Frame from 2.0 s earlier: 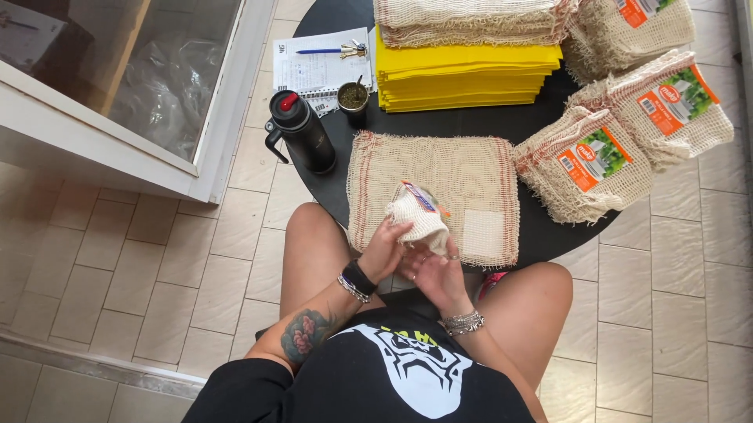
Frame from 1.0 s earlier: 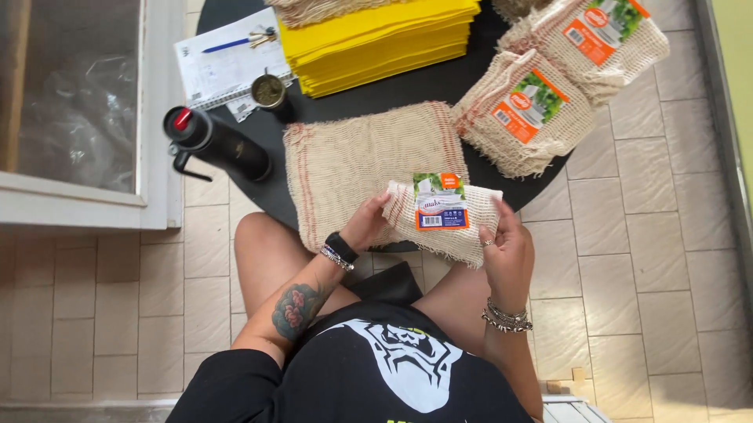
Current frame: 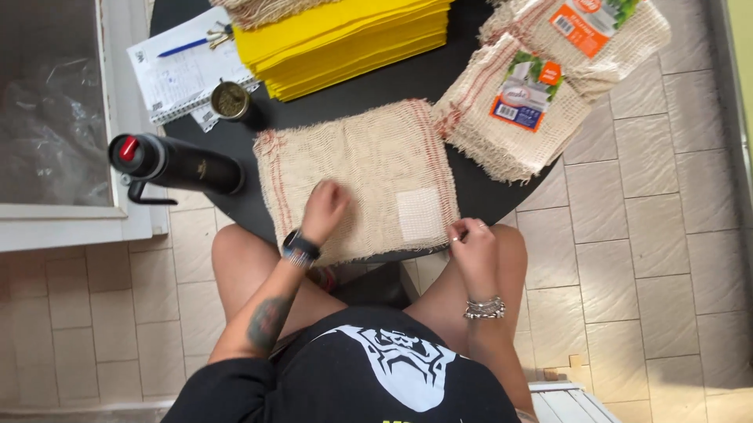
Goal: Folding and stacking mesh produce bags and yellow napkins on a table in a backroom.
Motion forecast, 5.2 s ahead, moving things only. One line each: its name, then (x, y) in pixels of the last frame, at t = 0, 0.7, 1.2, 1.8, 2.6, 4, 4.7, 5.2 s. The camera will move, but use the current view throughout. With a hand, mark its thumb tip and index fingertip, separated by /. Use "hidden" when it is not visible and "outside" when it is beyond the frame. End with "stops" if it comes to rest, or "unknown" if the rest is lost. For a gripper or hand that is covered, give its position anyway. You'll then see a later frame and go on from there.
cream mesh cloth with orange label: (358, 182) (355, 198) (349, 228) (288, 319) (328, 330) (330, 394) (353, 347) (361, 311)
left hand: (351, 197)/(343, 190) (287, 254)/(277, 253) (313, 260)/(309, 246) (209, 285)/(209, 250) (311, 353)/(314, 335) (316, 399)/(312, 383) (308, 370)/(306, 360) (284, 338)/(281, 331)
right hand: (456, 222)/(464, 220) (427, 255)/(446, 261) (384, 285)/(403, 286) (323, 381)/(316, 381) (322, 337)/(339, 333) (326, 407)/(342, 401) (362, 343)/(373, 336) (401, 292)/(419, 297)

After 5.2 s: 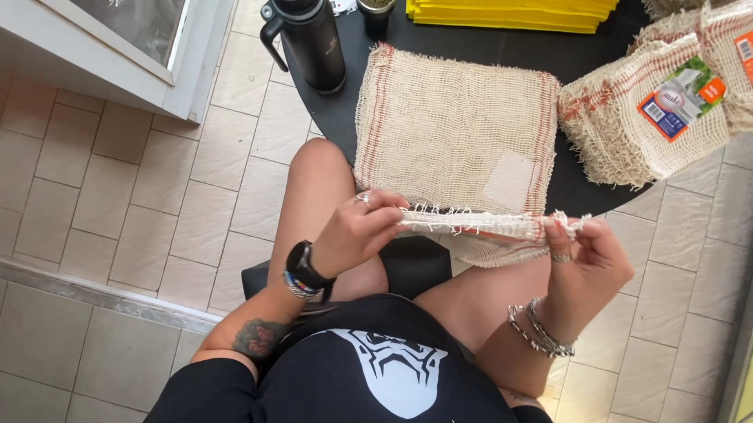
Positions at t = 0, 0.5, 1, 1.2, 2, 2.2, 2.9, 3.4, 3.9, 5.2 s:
cream mesh cloth with orange label: (485, 233) (490, 137) (448, 127) (436, 158) (430, 154) (436, 149) (439, 147) (437, 157) (439, 163) (448, 120)
left hand: (406, 227)/(402, 220) (449, 69)/(456, 53) (397, 181)/(419, 176) (399, 208)/(406, 204) (401, 79)/(400, 80) (414, 71)/(421, 66) (399, 82)/(410, 78) (398, 216)/(392, 208) (399, 223)/(400, 199) (417, 100)/(408, 91)
right hand: (550, 222)/(564, 234) (605, 118)/(626, 124) (504, 199)/(509, 188) (485, 219)/(484, 212) (474, 119)/(483, 120) (484, 113)/(490, 106) (501, 120)/(508, 118) (468, 227)/(485, 225) (478, 221)/(483, 216) (483, 141)/(498, 132)

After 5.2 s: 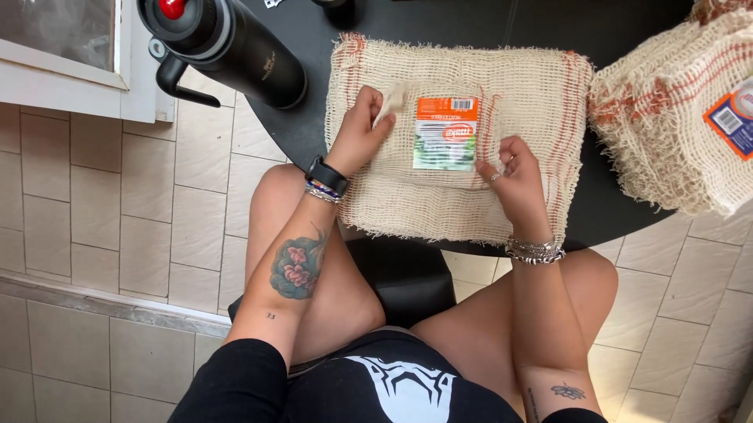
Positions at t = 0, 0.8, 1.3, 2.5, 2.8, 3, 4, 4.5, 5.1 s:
cream mesh cloth with orange label: (438, 135) (500, 192) (585, 168) outside outside (745, 127) stops
cream mesh cloth with blue and orange label: (456, 143) (456, 143) (456, 143) (456, 143) (456, 143) (456, 143) (454, 149) (450, 179) (430, 333)
left hand: (392, 121)/(381, 110) (465, 211)/(462, 172) (562, 217)/(556, 158) (750, 81)/outside (716, 74)/(748, 39) (529, 147)/(525, 121) (364, 207)/(345, 202) (371, 205)/(368, 186) (426, 368)/(434, 358)
right hand: (479, 169)/(499, 156) (542, 186)/(564, 156) (646, 222)/(632, 160) outside (743, 188)/outside outside (546, 224)/(562, 230) (501, 247)/(512, 229) (449, 378)/(477, 369)

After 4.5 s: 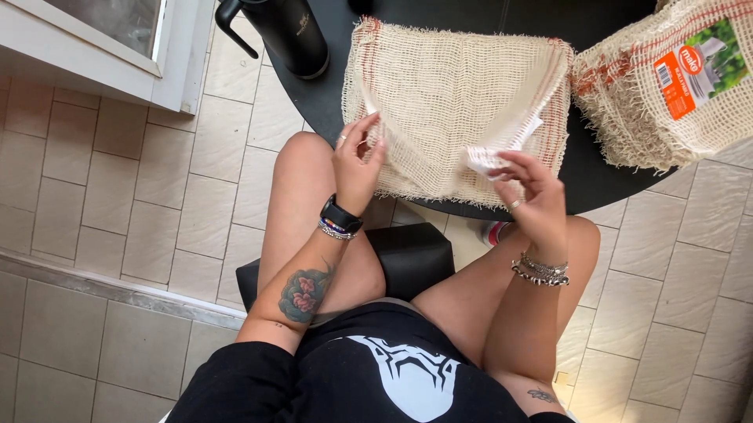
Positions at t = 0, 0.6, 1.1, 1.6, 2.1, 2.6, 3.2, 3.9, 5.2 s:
cream mesh cloth with blue and orange label: (453, 123) (435, 219) (420, 282) (453, 249) (485, 243) (497, 142) (455, 154) stops
left hand: (383, 139)/(381, 120) (432, 216)/(439, 200) (425, 279)/(446, 271) (397, 268)/(404, 267) (411, 272)/(401, 264) (406, 192)/(438, 147) (391, 151)/(397, 114) (447, 162)/(445, 140) (501, 140)/(511, 105)
right hand: (497, 174)/(507, 155) (451, 238)/(476, 232) (443, 262)/(475, 253) (497, 244)/(498, 246) (565, 243)/(577, 243) (491, 86)/(490, 67) (520, 151)/(545, 132) (485, 179)/(485, 174) (532, 119)/(541, 119)

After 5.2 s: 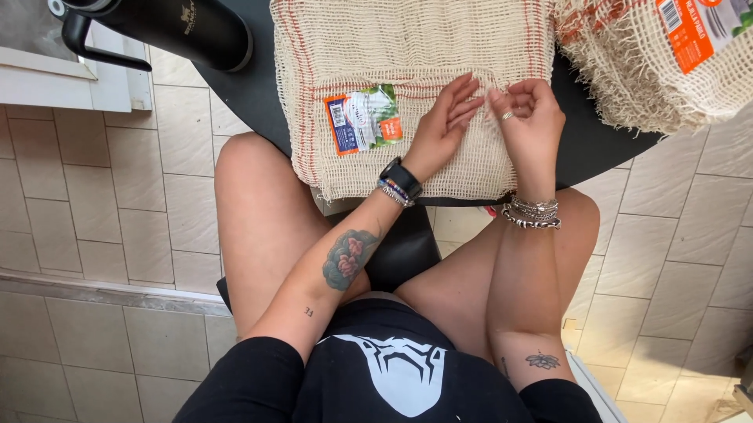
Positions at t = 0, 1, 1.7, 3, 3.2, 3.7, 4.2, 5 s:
cream mesh cloth with blue and orange label: (412, 139) (406, 134) (412, 133) (387, 115) (396, 110) (411, 103) (441, 115) (449, 115)
left hand: (466, 119)/(473, 77) (385, 67)/(385, 69) (329, 68)/(323, 72) (295, 127)/(299, 131) (316, 118)/(299, 124) (353, 112)/(360, 46) (459, 153)/(484, 118) (471, 54)/(463, 45)
right hand: (498, 94)/(510, 92) (501, 87)/(508, 82) (514, 83)/(522, 88) (480, 158)/(480, 155) (480, 139)/(490, 138) (473, 108)/(491, 59) (499, 83)/(495, 59) (506, 92)/(506, 88)

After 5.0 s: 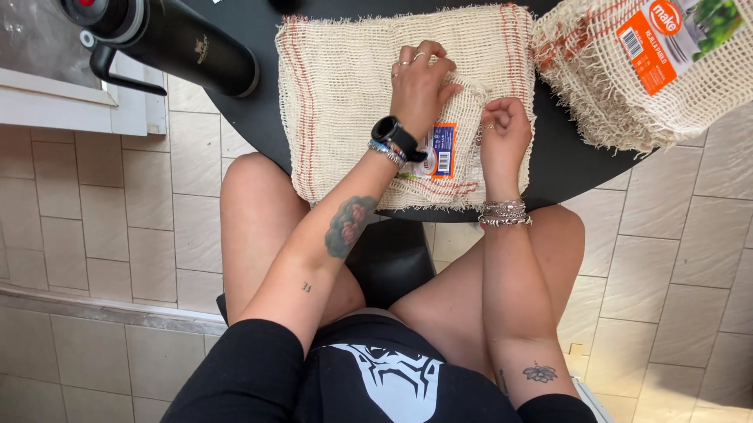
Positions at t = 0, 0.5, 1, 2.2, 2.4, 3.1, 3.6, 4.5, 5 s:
cream mesh cloth with blue and orange label: (438, 139) (433, 140) (433, 141) (484, 192) (466, 233) (483, 219) (588, 115) (694, 31) (694, 31)
left hand: (456, 83)/(449, 75) (437, 79)/(431, 72) (444, 57)/(439, 49) (460, 218)/(464, 195) (465, 237)/(496, 182) (430, 154)/(480, 166) (509, 97)/(518, 73) (398, 131)/(396, 118) (332, 156)/(314, 130)
right hand: (490, 117)/(489, 113) (481, 120)/(469, 112) (475, 121)/(470, 113) (541, 195)/(548, 161) (547, 203)/(554, 176) (554, 208)/(551, 203) (617, 166)/(694, 116) (732, 146)/(730, 141) (502, 173)/(521, 172)

